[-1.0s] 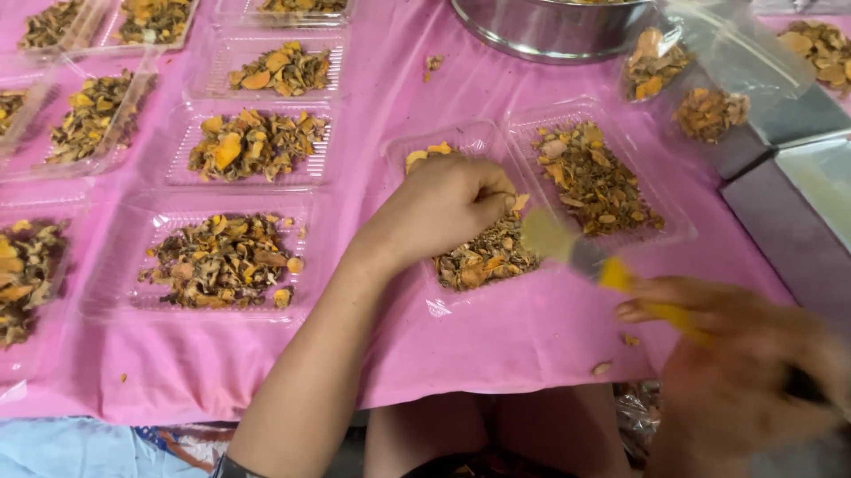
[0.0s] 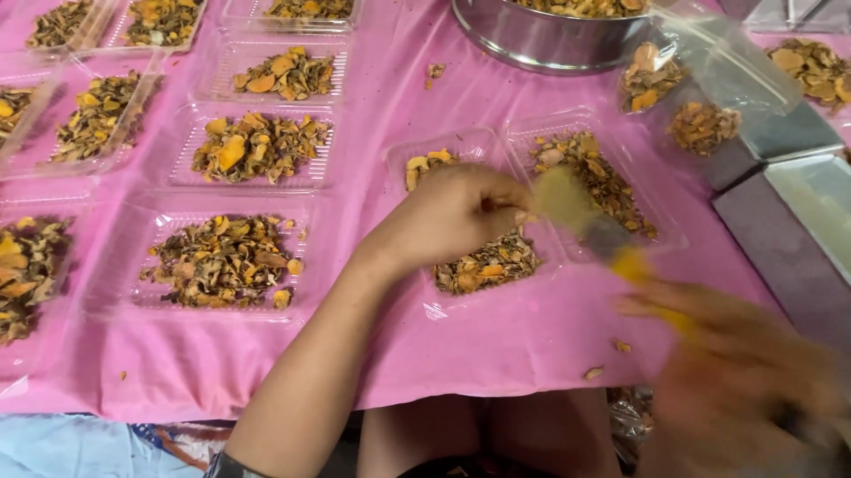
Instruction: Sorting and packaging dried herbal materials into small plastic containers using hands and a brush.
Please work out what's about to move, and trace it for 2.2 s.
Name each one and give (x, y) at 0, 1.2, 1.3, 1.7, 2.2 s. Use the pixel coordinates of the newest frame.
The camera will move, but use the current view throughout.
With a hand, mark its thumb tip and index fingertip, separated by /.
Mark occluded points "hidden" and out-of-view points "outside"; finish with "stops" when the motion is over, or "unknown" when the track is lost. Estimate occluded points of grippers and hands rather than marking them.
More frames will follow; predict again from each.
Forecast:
yellow-handled paintbrush: (652, 289) (612, 294) (628, 307) (663, 288) (636, 280)
small dried orange herb slice: (527, 215) (539, 206) (534, 201) (531, 188) (532, 188)
left hand: (518, 212)/(528, 215) (506, 212)/(493, 224) (512, 203)/(529, 208) (508, 191)/(520, 196) (525, 186)/(536, 178)
right hand: (771, 380)/(723, 344) (679, 336)/(638, 302) (682, 340)/(644, 319) (696, 333)/(636, 302) (695, 330)/(663, 313)

